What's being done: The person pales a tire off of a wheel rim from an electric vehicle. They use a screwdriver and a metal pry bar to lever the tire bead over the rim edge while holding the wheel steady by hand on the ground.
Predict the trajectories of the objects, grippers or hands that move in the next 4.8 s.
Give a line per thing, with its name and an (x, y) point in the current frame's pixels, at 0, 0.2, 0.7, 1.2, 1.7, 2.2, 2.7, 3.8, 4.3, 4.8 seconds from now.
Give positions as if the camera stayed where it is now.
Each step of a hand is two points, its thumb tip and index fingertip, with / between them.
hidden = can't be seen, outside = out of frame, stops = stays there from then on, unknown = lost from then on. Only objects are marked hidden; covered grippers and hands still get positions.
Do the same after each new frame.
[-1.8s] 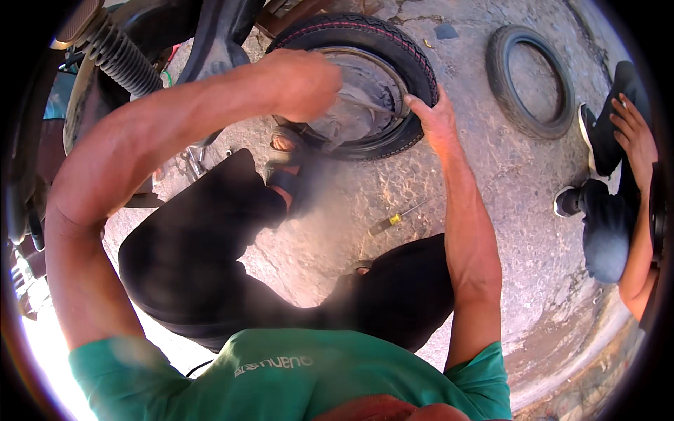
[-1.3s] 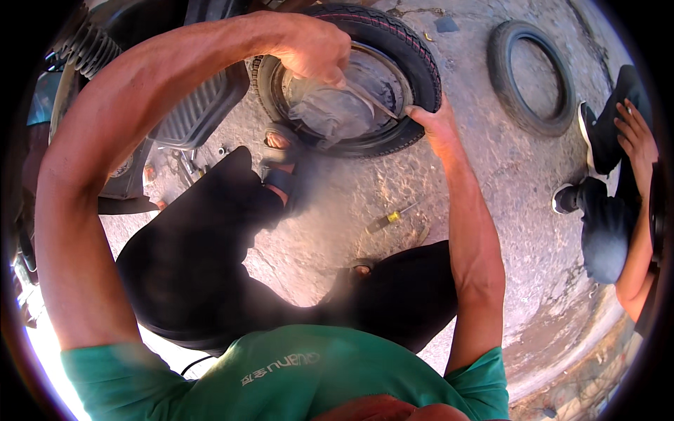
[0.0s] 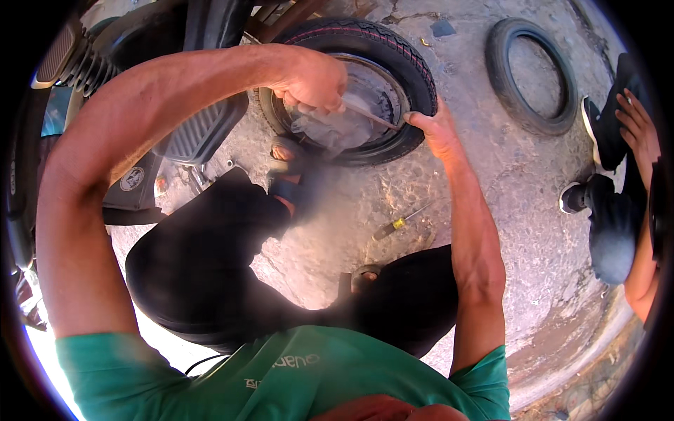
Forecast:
metal pry bar with red grip: (351, 106) (351, 115) (352, 144) (374, 177) (352, 164) (384, 174) (341, 131) (345, 101) (352, 108) (394, 180)
left hand: (336, 111)/(319, 114) (339, 124)/(322, 134) (344, 151)/(332, 163) (368, 195)/(362, 208) (349, 168)/(346, 183) (372, 188)/(377, 196) (320, 139)/(310, 141) (332, 105)/(322, 97) (339, 117)/(324, 111) (399, 200)/(387, 199)

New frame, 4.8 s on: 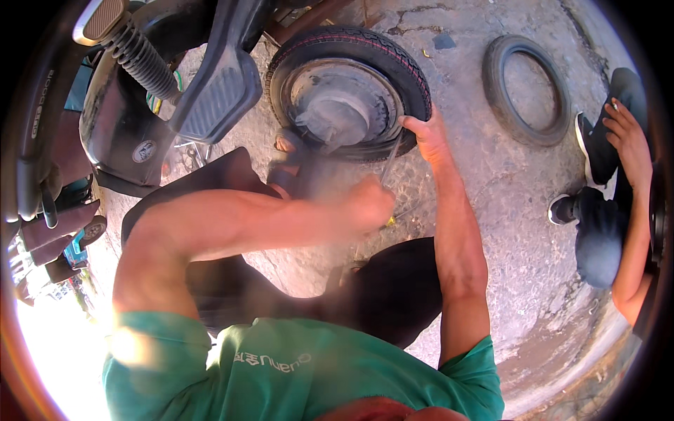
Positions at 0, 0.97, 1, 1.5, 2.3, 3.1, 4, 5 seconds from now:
wheel with black red-striped tire: (347, 96) (350, 94) (350, 93) (349, 93) (349, 98) (356, 94) (346, 92) (327, 100)
metal pry bar with red grip: (386, 172) (409, 176) (407, 177) (404, 175) (373, 181) stops
left hand: (390, 193)/(380, 193) (419, 197)/(418, 192) (418, 197)/(417, 193) (413, 194)/(412, 195) (337, 184)/(330, 175) (299, 90)/(278, 64) (301, 90)/(288, 69) (298, 89)/(276, 62)
right hand: (403, 117)/(409, 95) (404, 104)/(414, 91) (405, 103)/(415, 90) (407, 91)/(423, 86) (397, 87)/(419, 73) (410, 78)/(428, 62) (358, 60)/(385, 33) (332, 67)/(342, 31)

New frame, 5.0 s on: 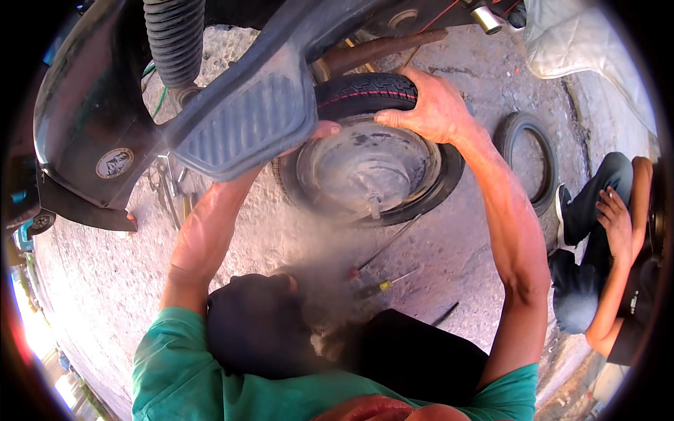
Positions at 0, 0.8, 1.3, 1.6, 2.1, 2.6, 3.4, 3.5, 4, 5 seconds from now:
metal pry bar with red grip: (384, 247) (384, 247) (384, 247) (384, 247) (384, 247) (384, 247) (388, 244) (393, 244) (380, 249) (375, 158)
left hand: (340, 132)/(313, 88) (304, 168)/(303, 141) (300, 168)/(307, 143) (298, 164)/(304, 146) (307, 200)/(283, 211) (313, 259)/(297, 251) (396, 270)/(377, 255) (397, 270)/(380, 254) (369, 267)/(363, 255) (357, 166)/(342, 161)
right hand: (382, 116)/(398, 77) (397, 103)/(411, 69) (442, 125)/(447, 111) (448, 154)/(436, 148) (434, 127)/(433, 118) (424, 127)/(425, 118) (420, 131)/(424, 118) (421, 132)/(425, 120) stops

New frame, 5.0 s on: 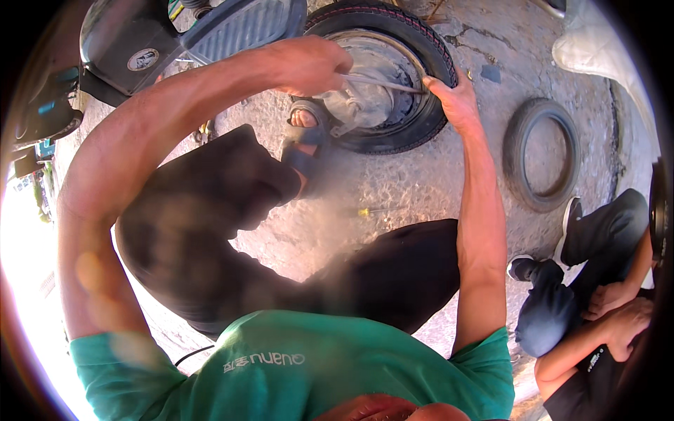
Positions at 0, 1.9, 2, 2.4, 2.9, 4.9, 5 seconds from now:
metal pry bar with red grip: (363, 80) (372, 93) (372, 94) (377, 131) (388, 154) (357, 93) (355, 92)
left hand: (341, 82)/(333, 77) (361, 94)/(343, 92) (360, 96)/(342, 94) (375, 140)/(357, 138) (403, 180)/(387, 175) (337, 100)/(315, 94) (336, 98)/(313, 92)

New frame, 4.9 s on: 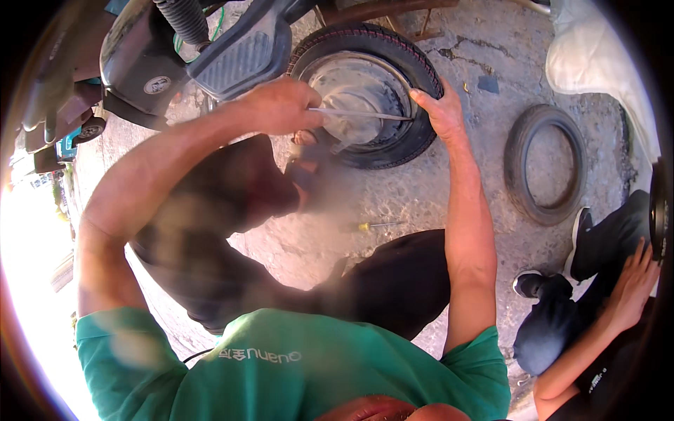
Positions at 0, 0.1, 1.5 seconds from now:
metal pry bar with red grip: (345, 113) (344, 112) (366, 88)
left hand: (323, 120)/(306, 116) (323, 119)/(304, 114) (351, 90)/(335, 79)

